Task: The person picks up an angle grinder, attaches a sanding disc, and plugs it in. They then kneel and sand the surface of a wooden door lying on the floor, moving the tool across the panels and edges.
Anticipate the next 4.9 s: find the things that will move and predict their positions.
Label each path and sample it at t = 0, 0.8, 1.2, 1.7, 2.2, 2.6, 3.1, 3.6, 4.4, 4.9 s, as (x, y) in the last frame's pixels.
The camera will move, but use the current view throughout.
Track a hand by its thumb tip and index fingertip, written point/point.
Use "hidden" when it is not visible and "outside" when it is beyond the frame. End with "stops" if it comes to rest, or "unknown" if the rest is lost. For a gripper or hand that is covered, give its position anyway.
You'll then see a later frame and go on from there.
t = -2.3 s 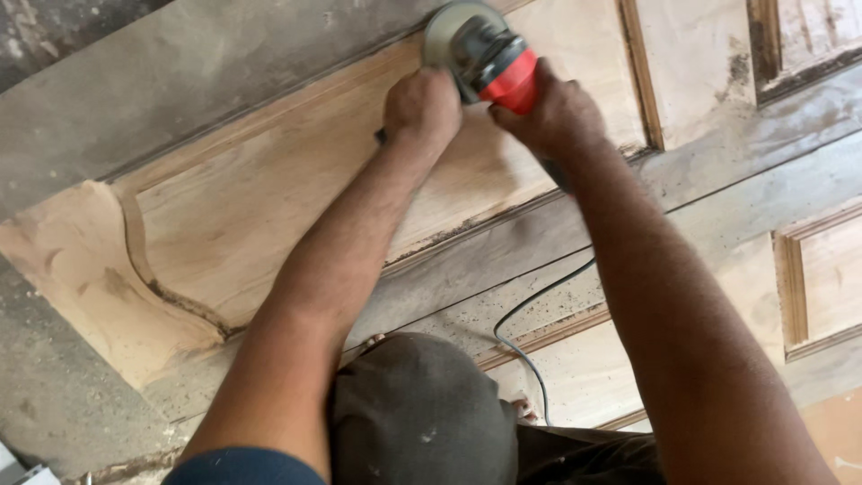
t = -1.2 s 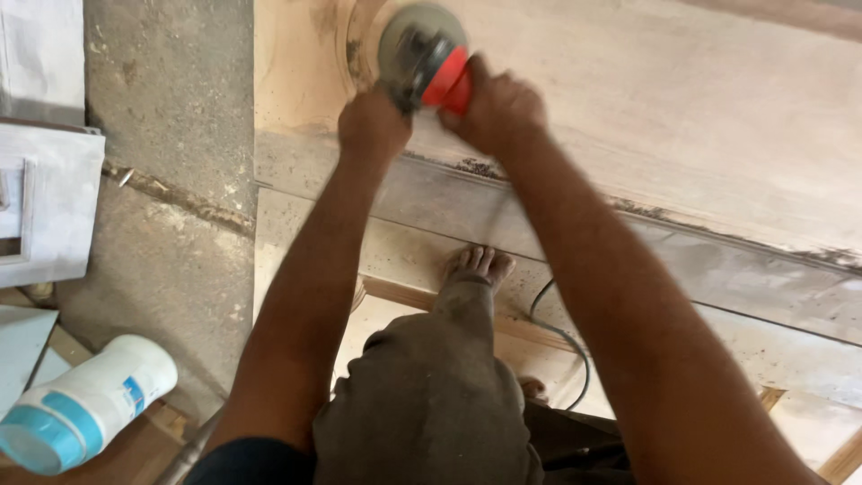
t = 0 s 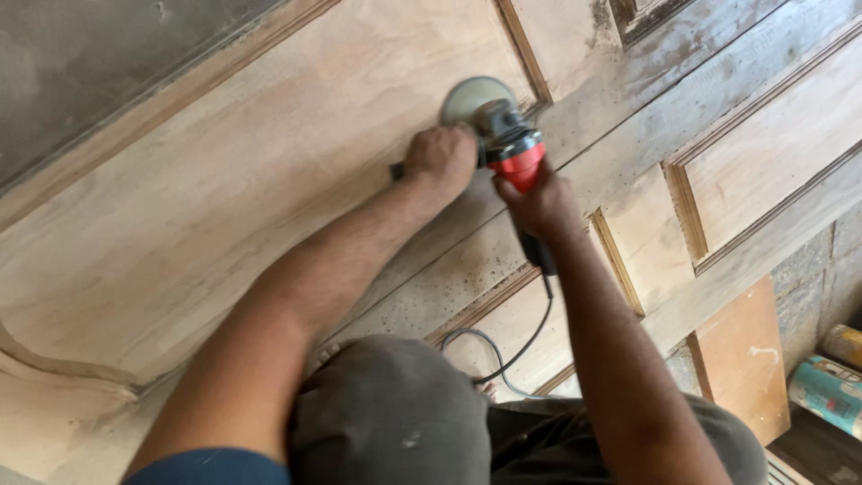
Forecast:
red and black corded angle grinder with sanding disc: (515, 152) (331, 223) (159, 300) (74, 248) (262, 126) (428, 25) (427, 132) (256, 275) (463, 152) (575, 200)
left hand: (461, 138)/(459, 143) (293, 261)/(289, 265) (177, 333)/(169, 341) (98, 289)/(86, 298) (226, 174)/(222, 178) (368, 36)/(367, 40) (366, 153)/(365, 155) (232, 302)/(221, 306) (416, 159)/(403, 159) (526, 194)/(493, 184)
right hand: (498, 183)/(528, 162) (332, 260)/(348, 206) (170, 342)/(157, 281) (76, 295)/(51, 223) (270, 167)/(289, 110) (418, 67)/(453, 19) (419, 161)/(444, 134) (268, 309)/(284, 242) (456, 187)/(480, 166) (558, 236)/(600, 206)

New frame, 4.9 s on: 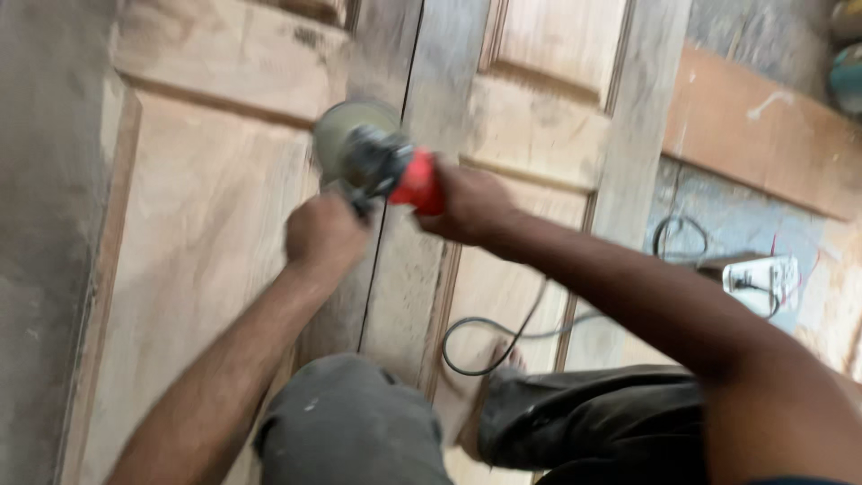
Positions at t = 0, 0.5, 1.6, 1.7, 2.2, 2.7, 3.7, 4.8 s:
red and black corded angle grinder with sanding disc: (409, 178) outside (549, 4) outside (530, 98) (545, 114) (535, 132) outside
left hand: (370, 210)/(341, 225) outside outside/(503, 0) outside (485, 102)/(475, 95) (505, 108)/(498, 109) (499, 152)/(485, 140) (539, 5)/(529, 3)
right hand: (418, 220)/(432, 164) outside (532, 33)/(555, 13) outside (522, 121)/(546, 103) (532, 132)/(557, 120) (537, 147)/(556, 126) (566, 14)/outside

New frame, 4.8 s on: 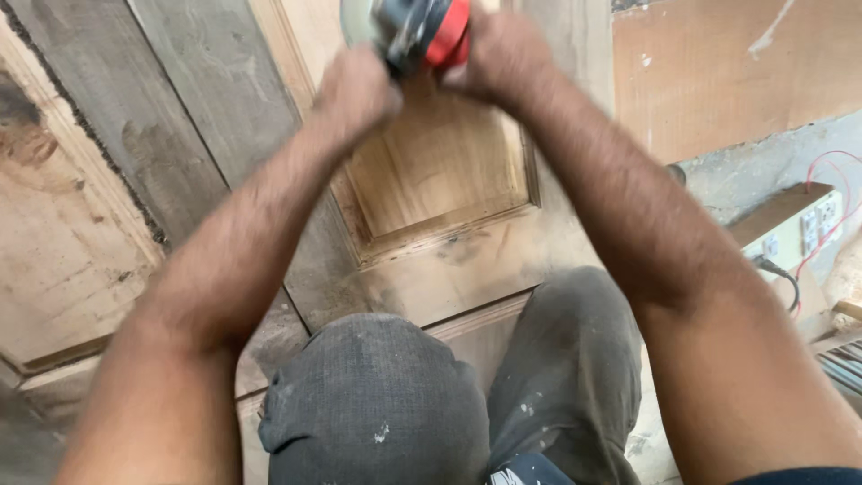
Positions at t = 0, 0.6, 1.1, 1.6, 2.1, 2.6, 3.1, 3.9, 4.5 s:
red and black corded angle grinder with sanding disc: (442, 28) (501, 186) (395, 57) (445, 211) outside (380, 17) (417, 118) outside (487, 151)
left hand: (389, 85)/(377, 73) (457, 218)/(441, 204) (361, 90)/(353, 68) (410, 251)/(396, 242) (330, 30)/(314, 10) (340, 75)/(326, 64) (387, 159)/(375, 155) outside (439, 172)/(428, 169)
right hand: (433, 63)/(456, 2) (487, 214)/(512, 172) (405, 76)/(414, 51) (447, 241)/(463, 197) (369, 11)/outside (388, 62)/(408, 3) (409, 149)/(428, 104) outside (470, 179)/(495, 127)

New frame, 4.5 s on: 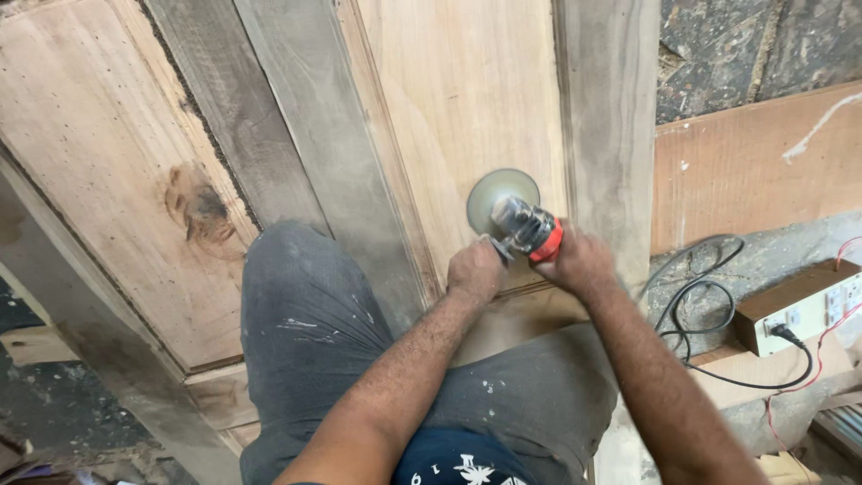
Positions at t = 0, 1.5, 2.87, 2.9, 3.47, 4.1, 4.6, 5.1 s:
red and black corded angle grinder with sanding disc: (541, 237) outside (562, 244) (565, 254) (564, 61) (512, 109) (526, 262) (483, 144)
left hand: (500, 252)/(491, 246) outside (512, 248)/(509, 242) (515, 256)/(512, 251) (513, 60)/(509, 57) (455, 134)/(448, 130) (492, 285)/(482, 280) (436, 174)/(430, 169)
right hand: (525, 256)/(550, 215) outside (544, 257)/(581, 214) (545, 265)/(585, 221) (533, 91)/(567, 33) (503, 141)/(531, 101) (521, 287)/(535, 247) (471, 171)/(502, 132)

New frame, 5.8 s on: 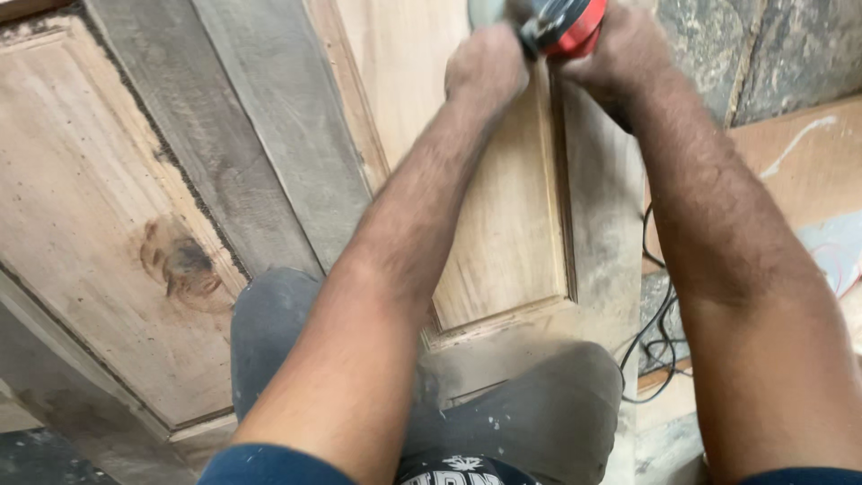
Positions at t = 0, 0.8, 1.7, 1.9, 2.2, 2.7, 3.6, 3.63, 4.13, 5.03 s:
red and black corded angle grinder with sanding disc: (574, 22) (555, 292) (519, 297) (560, 299) (572, 289) (583, 134) (412, 126) (416, 146) (532, 205) (587, 243)
left hand: (525, 43)/(510, 29) (526, 299)/(515, 292) (493, 312)/(482, 306) (524, 313)/(514, 307) (532, 297)/(524, 290) (537, 157)/(524, 152) (387, 165)/(377, 154) (395, 180)/(383, 169) (499, 226)/(486, 220) (538, 271)/(529, 265)
right hand: (544, 75)/(564, 30) (537, 304)/(566, 269) (519, 307)/(535, 276) (544, 316)/(570, 283) (549, 303)/(578, 270) (556, 162)/(587, 125) (422, 163)/(436, 112) (428, 181)/(439, 131) (524, 221)/(544, 197) (579, 268)/(599, 225)

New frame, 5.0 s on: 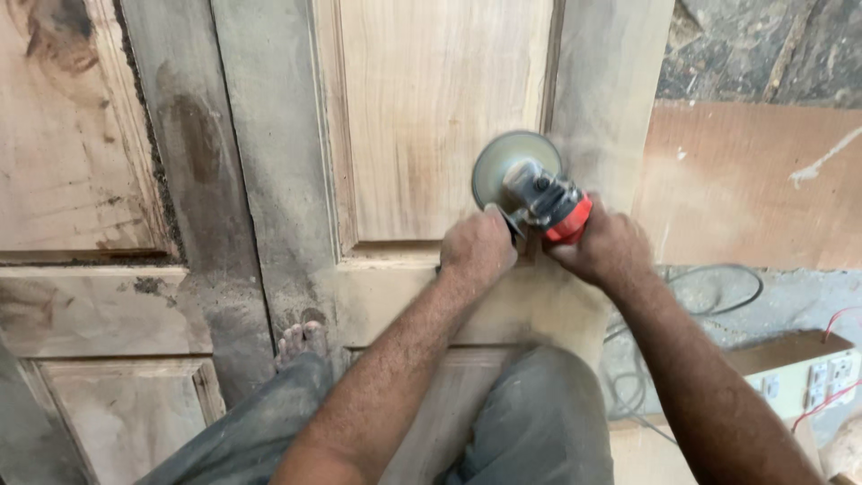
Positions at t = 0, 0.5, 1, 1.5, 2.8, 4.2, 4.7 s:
red and black corded angle grinder with sanding disc: (564, 214) outside (568, 18) (486, 168) (103, 175) (67, 172) (9, 41)
left hand: (499, 232)/(492, 225) outside (523, 41)/(502, 29) (407, 195)/(420, 184) (124, 231)/(123, 234) (68, 224)/(66, 222) outside

